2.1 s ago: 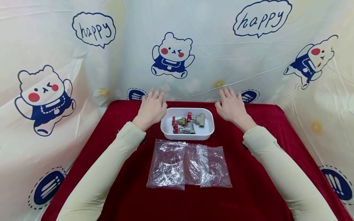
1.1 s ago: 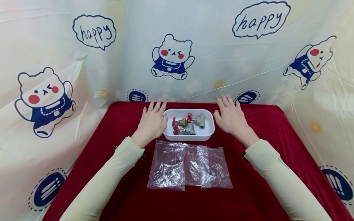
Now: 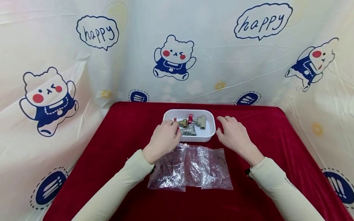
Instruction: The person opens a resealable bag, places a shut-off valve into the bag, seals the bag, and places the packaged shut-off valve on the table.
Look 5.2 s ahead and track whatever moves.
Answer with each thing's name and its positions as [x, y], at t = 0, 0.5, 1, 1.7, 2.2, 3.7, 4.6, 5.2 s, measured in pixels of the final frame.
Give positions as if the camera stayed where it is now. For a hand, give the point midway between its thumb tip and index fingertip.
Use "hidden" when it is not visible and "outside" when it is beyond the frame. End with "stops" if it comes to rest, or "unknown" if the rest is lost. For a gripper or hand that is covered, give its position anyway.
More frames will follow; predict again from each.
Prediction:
clear resealable plastic bag: [216, 168] [216, 168] [216, 168] [216, 168] [216, 168] [215, 167] [216, 165] [210, 161]
left hand: [173, 130] [185, 149] [190, 158] [196, 166] [199, 168] [196, 166] [200, 162] [205, 155]
right hand: [214, 124] [212, 144] [210, 147] [210, 150] [209, 150] [213, 150] [215, 148] [209, 151]

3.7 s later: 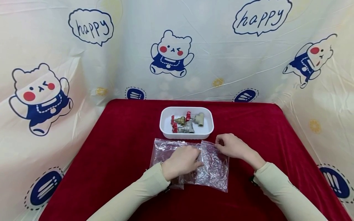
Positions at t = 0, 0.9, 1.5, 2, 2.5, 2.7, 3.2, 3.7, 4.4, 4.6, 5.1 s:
clear resealable plastic bag: [213, 165] [214, 163] [209, 159] [204, 159] [201, 157] stops
left hand: [195, 164] [198, 161] [203, 153] [200, 150] [197, 150] [198, 148] [200, 149] [200, 150] [199, 150] [199, 151] [201, 153]
right hand: [212, 147] [214, 146] [208, 149] [201, 151] stops

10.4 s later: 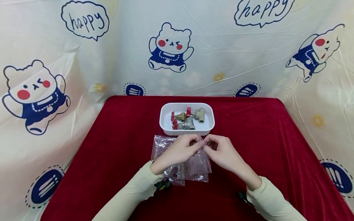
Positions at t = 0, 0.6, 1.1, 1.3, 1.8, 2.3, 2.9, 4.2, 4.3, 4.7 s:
left hand: [196, 147] [193, 147] [188, 148] [187, 148] [202, 155] [200, 153] [194, 153] [197, 149] [197, 149] [193, 151]
right hand: [198, 147] [200, 148] [203, 148] [205, 148] [201, 149] [203, 149] [206, 147] [202, 146] [202, 146] [207, 141]

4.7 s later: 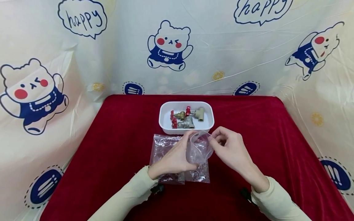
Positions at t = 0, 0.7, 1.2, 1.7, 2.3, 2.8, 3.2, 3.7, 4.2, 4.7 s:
left hand: [193, 150] [200, 146] [201, 147] [198, 147] [197, 144] [198, 147] stops
right hand: [206, 140] [199, 139] [196, 140] [199, 139] [192, 155] [190, 148] [189, 155] [197, 130] [201, 106] [198, 107]

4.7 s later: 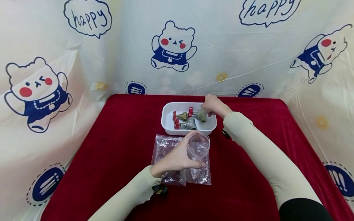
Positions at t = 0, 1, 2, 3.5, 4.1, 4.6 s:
beige shut-off valve with red handwheel: [198, 114] [198, 114] [197, 115] [197, 111] [200, 105] [203, 106]
left hand: [201, 151] [200, 151] [201, 151] [197, 142] stops
right hand: [201, 108] [197, 117] [197, 115] [196, 113] [197, 108] [202, 108]

